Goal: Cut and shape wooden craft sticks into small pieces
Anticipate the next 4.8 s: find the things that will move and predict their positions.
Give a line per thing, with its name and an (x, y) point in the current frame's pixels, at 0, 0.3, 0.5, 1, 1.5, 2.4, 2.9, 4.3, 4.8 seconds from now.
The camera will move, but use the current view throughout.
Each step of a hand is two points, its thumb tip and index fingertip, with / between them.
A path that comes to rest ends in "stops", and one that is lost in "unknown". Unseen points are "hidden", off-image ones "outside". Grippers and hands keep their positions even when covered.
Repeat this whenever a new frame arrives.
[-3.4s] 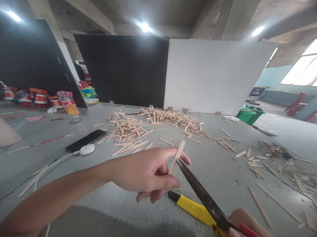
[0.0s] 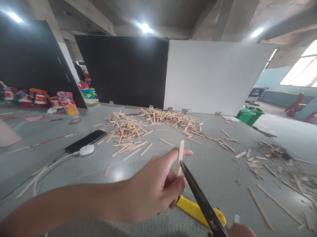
red and yellow scissors: hidden hidden hidden (205, 179) (209, 167) stops
slotted wooden craft stick: (180, 159) (180, 160) (178, 158) (175, 149) (175, 146) (157, 143) (152, 142) (171, 191) (174, 222)
plain wooden craft stick: (146, 149) (146, 149) (146, 149) (146, 149) (146, 149) (146, 149) (146, 149) (178, 178) (179, 181)
left hand: (189, 178)/(191, 157) (191, 183)/(188, 168) (189, 175)/(183, 173) (187, 163)/(182, 173) (185, 159)/(180, 164) (150, 144)/(150, 140) (153, 145)/(153, 141) (170, 171)/(168, 172) (173, 193)/(169, 191)

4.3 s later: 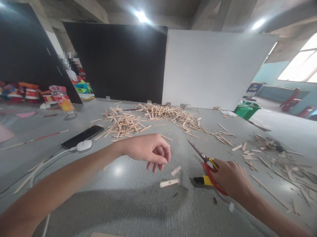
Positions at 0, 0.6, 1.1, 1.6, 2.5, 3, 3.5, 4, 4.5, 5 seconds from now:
red and yellow scissors: (205, 159) (206, 159) (205, 158) (205, 158) (204, 159) (204, 159) (210, 155) (194, 170) (206, 157) (207, 156)
slotted wooden craft stick: (169, 183) (172, 212) (172, 212) (181, 209) (167, 159) (167, 159) (167, 159) (167, 159) (167, 159) (170, 158)
plain wooden craft stick: (176, 170) (177, 174) (178, 174) (185, 213) (164, 155) (164, 155) (164, 155) (164, 155) (164, 155) (167, 155)
thin wooden craft stick: (167, 138) (167, 138) (167, 138) (167, 138) (167, 138) (167, 138) (167, 138) (167, 138) (159, 142) (166, 143)
yellow utility knife: (207, 180) (207, 180) (207, 180) (207, 180) (207, 180) (207, 180) (207, 180) (239, 174) hidden hidden
left hand: (168, 164)/(166, 165) (171, 185)/(167, 183) (173, 183)/(167, 184) (174, 218)/(165, 218) unknown
right hand: (208, 165)/(216, 175) (208, 165)/(217, 175) (209, 166)/(217, 176) (208, 165)/(218, 176) (208, 164)/(214, 173) (208, 163)/(214, 172) (212, 160)/(220, 168) (205, 180)/(209, 184) (216, 168)/(219, 169) (217, 165)/(219, 167)

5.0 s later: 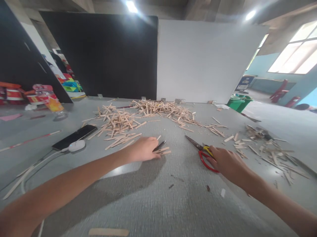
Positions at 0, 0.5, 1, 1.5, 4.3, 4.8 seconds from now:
slotted wooden craft stick: (164, 153) (151, 139) (160, 133) (168, 128) hidden hidden
plain wooden craft stick: (162, 149) (151, 137) (147, 142) (147, 142) (147, 142) hidden
black pen: (158, 146) (150, 144) (143, 141) (143, 141) (143, 141) hidden
left hand: (158, 153)/(157, 148) (152, 140)/(152, 134) outside (171, 134)/(170, 129) (174, 137)/(174, 131) (173, 155)/(172, 149)
right hand: (210, 156)/(212, 158) (211, 153)/(213, 153) (214, 154)/(212, 153) stops

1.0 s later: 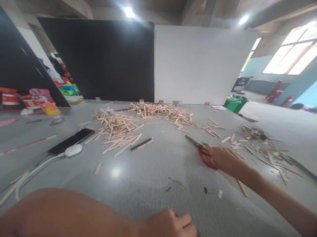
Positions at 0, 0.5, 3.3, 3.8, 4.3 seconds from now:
slotted wooden craft stick: (158, 136) (166, 131) hidden hidden (169, 167)
left hand: outside (168, 137)/(168, 132) (172, 140)/(172, 134) (171, 157)/(170, 152) (157, 155)/(155, 151)

